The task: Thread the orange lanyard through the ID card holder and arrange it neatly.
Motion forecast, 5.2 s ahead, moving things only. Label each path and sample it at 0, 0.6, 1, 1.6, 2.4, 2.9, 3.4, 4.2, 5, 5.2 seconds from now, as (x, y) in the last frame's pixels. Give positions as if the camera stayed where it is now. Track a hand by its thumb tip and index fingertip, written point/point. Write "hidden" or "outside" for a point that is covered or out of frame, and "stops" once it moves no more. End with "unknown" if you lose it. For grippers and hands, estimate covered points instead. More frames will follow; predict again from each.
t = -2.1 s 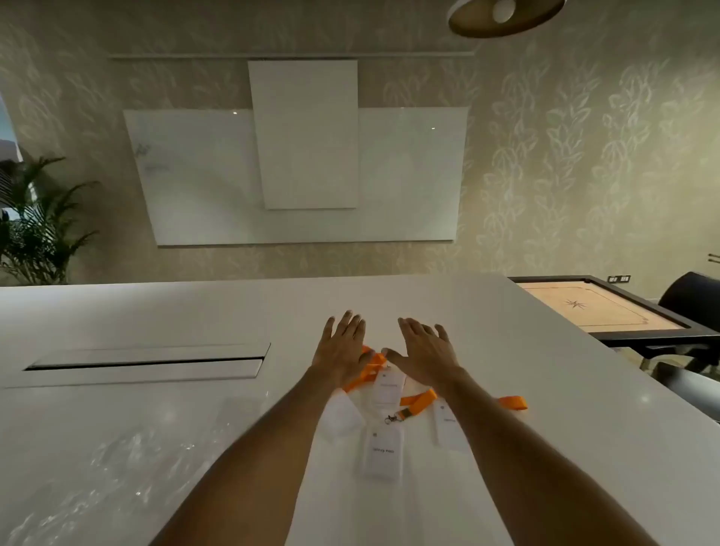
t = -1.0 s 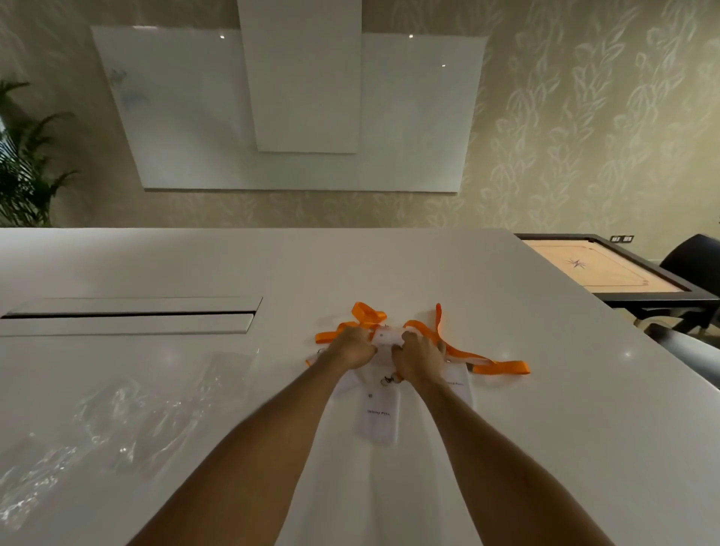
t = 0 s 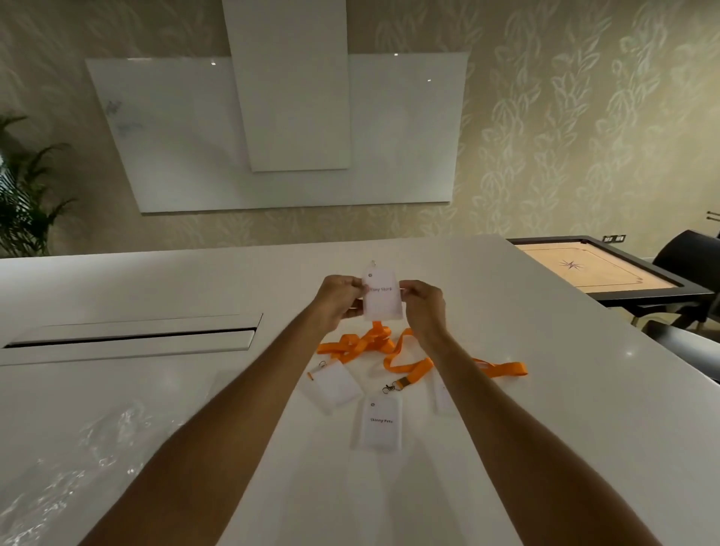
ID card holder with orange lanyard: (381, 293) (391, 244) (388, 245) (369, 206) (362, 227) (372, 268) (371, 292) (392, 327) (407, 319) (406, 312)
left hand: (368, 287)/(371, 283) (374, 243)/(377, 240) (371, 245)/(375, 240) (350, 209)/(356, 207) (344, 230)/(348, 230) (352, 267)/(354, 264) (356, 289)/(360, 294) (373, 318)/(379, 323) (386, 318)/(395, 311) (386, 309)/(396, 300)
right hand: (412, 298)/(397, 285) (381, 276)/(380, 262) (382, 281)/(375, 275) (379, 273)/(368, 282) (372, 302)/(360, 323) (390, 290)/(373, 302) (396, 263)/(378, 274) (411, 235)/(391, 239) (420, 271)/(403, 284) (415, 302)/(410, 309)

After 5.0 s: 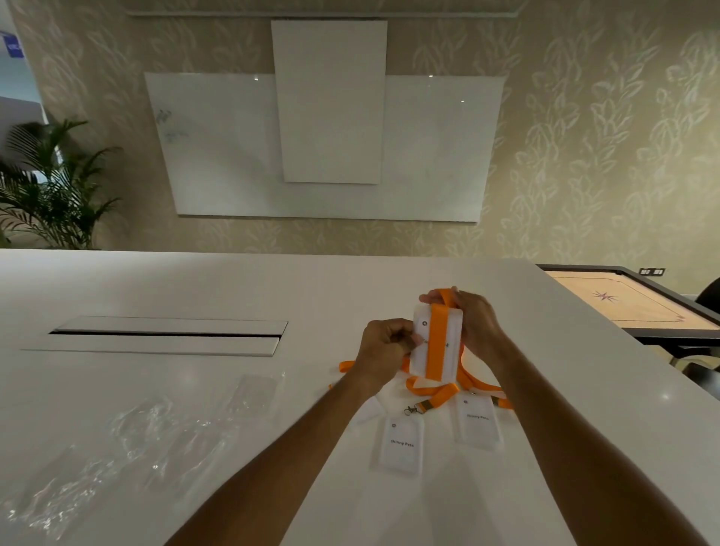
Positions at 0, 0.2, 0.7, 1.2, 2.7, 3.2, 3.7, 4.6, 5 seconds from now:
ID card holder with orange lanyard: (436, 342) (436, 335) (414, 307) (405, 292) (413, 345) (404, 356) (388, 360) (375, 372) (376, 374)
left hand: (415, 338)/(425, 332) (417, 330)/(427, 322) (398, 307)/(404, 299) (388, 290)/(395, 287) (389, 349)/(403, 343) (382, 354)/(391, 356) (370, 353)/(376, 356) (266, 377)/(253, 372) (247, 388)/(244, 385)
right hand: (452, 294)/(434, 306) (444, 325)/(439, 332) (440, 344)/(414, 352) (411, 370)/(402, 376) (420, 324)/(414, 338) (416, 339)/(408, 322) (396, 337)/(392, 331) (382, 350)/(380, 346) (383, 354)/(382, 349)

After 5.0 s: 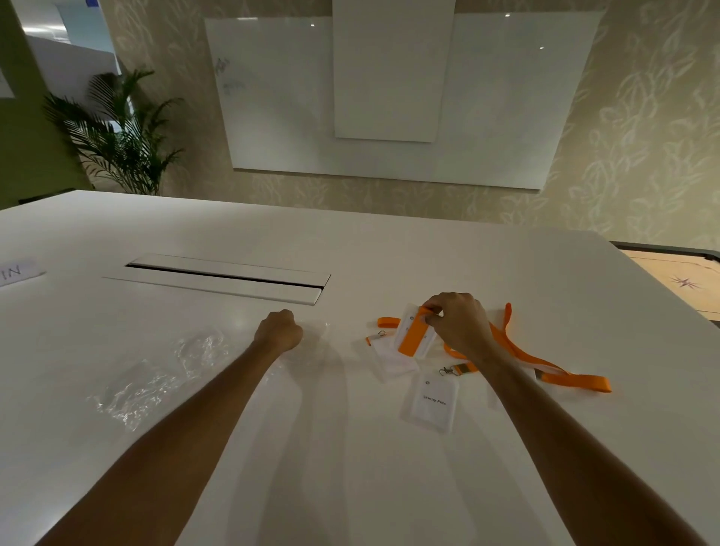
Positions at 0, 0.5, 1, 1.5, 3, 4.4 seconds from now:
ID card holder with orange lanyard: (415, 332) (420, 333) (424, 332) (423, 329) (419, 291) (408, 302)
transparent plastic bag: (298, 346) (325, 356) (327, 358) (334, 361) (371, 320) (386, 307)
left hand: (290, 330)/(287, 328) (319, 341)/(346, 336) (333, 346)/(322, 332) (348, 383)/(345, 338) (397, 343)/(379, 279) (423, 329)/(397, 263)
right hand: (425, 313)/(424, 308) (430, 314)/(429, 307) (437, 312)/(436, 305) (435, 312)/(435, 305) (448, 279)/(445, 283) (426, 293)/(430, 287)

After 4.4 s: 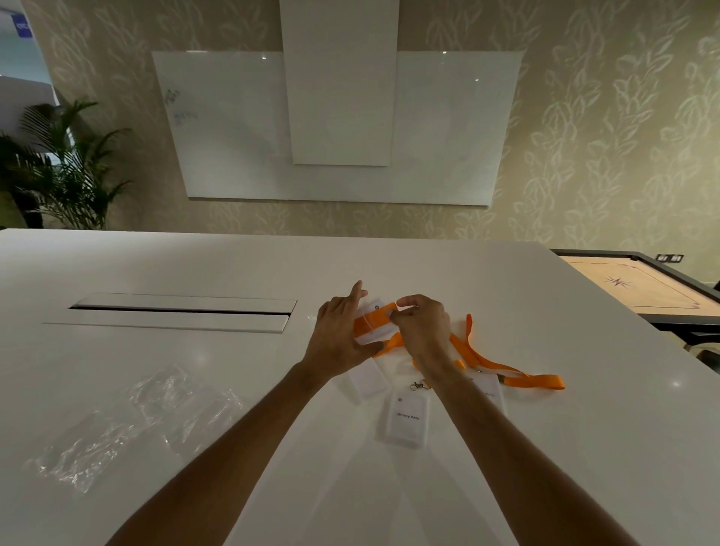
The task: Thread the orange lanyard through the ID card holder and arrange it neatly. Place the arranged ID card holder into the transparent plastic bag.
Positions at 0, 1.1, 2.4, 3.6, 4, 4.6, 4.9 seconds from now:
ID card holder with orange lanyard: (374, 321) (353, 341) (339, 333) (310, 330) (297, 331) stops
transparent plastic bag: (352, 329) (349, 344) (336, 332) (306, 327) (293, 328) (293, 335) (287, 334)
left hand: (390, 347)/(361, 284) (369, 312)/(365, 291) (320, 299)/(327, 298) (277, 366)/(274, 356) (261, 366)/(264, 354) (289, 353)/(282, 344) (323, 345)/(321, 333)
right hand: (390, 311)/(394, 305) (371, 322)/(374, 318) (360, 336)/(359, 332) (328, 330)/(327, 333) (315, 332)/(321, 333) (318, 337)/(323, 337) (350, 338)/(351, 327)

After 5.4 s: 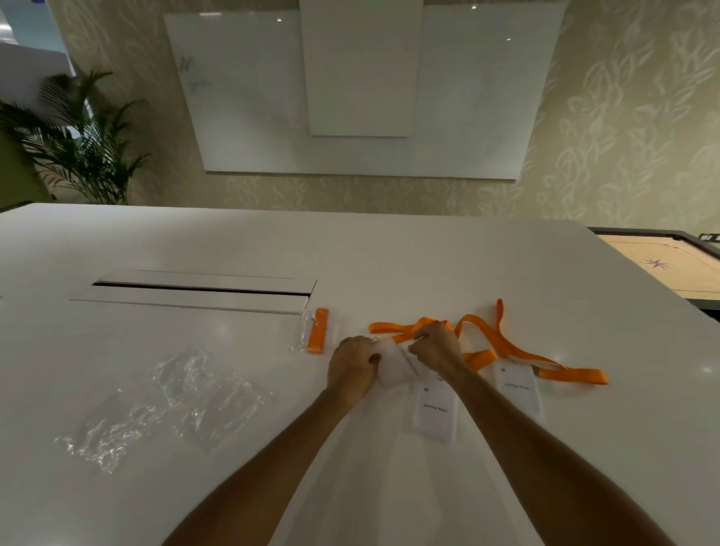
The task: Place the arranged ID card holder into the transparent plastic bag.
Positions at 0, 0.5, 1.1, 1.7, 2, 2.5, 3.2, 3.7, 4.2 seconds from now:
ID card holder with orange lanyard: (393, 364) (393, 364) (396, 337) (382, 302) (387, 289) (406, 259) (429, 258) (418, 233) (405, 240)
left hand: (379, 350)/(372, 340) (382, 359)/(372, 346) (385, 308)/(378, 329) (374, 297)/(377, 293) (376, 269)/(376, 265) (390, 237)/(393, 231) (409, 235)/(409, 229) (397, 214)/(395, 211) (382, 223)/(379, 224)
right hand: (411, 350)/(410, 343) (408, 356)/(408, 346) (402, 318)/(399, 311) (375, 295)/(374, 285) (427, 276)/(415, 255) (409, 266)/(401, 247) (426, 266)/(415, 257) (415, 299)/(399, 308) (407, 315)/(390, 329)

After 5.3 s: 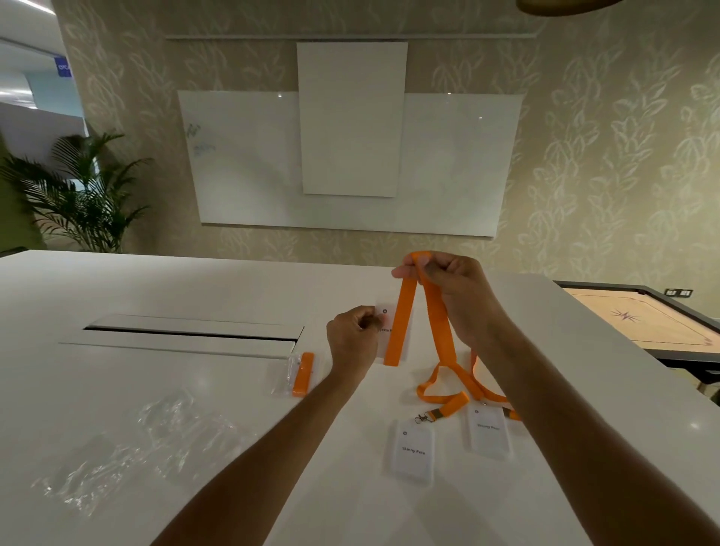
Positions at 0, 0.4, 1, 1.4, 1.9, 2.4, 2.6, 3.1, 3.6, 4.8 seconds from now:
ID card holder with orange lanyard: (393, 333) (404, 345) (426, 352) (419, 340) (399, 320) (373, 294) (368, 301) (376, 340) (389, 372) (329, 381)
left hand: (381, 313)/(381, 314) (393, 327)/(393, 325) (414, 335)/(416, 332) (403, 323)/(408, 321) (381, 305)/(383, 302) (356, 285)/(359, 283) (353, 289)/(356, 287) (361, 329)/(368, 332) (374, 357)/(384, 355) (285, 376)/(292, 370)
right hand: (422, 257)/(402, 261) (430, 238)/(417, 241) (443, 266)/(426, 264) (432, 308)/(416, 309) (417, 344)/(398, 347) (398, 382)/(383, 395) (384, 400)/(373, 408) (389, 368)/(375, 379) (398, 349)/(386, 345) (339, 357)/(338, 350)

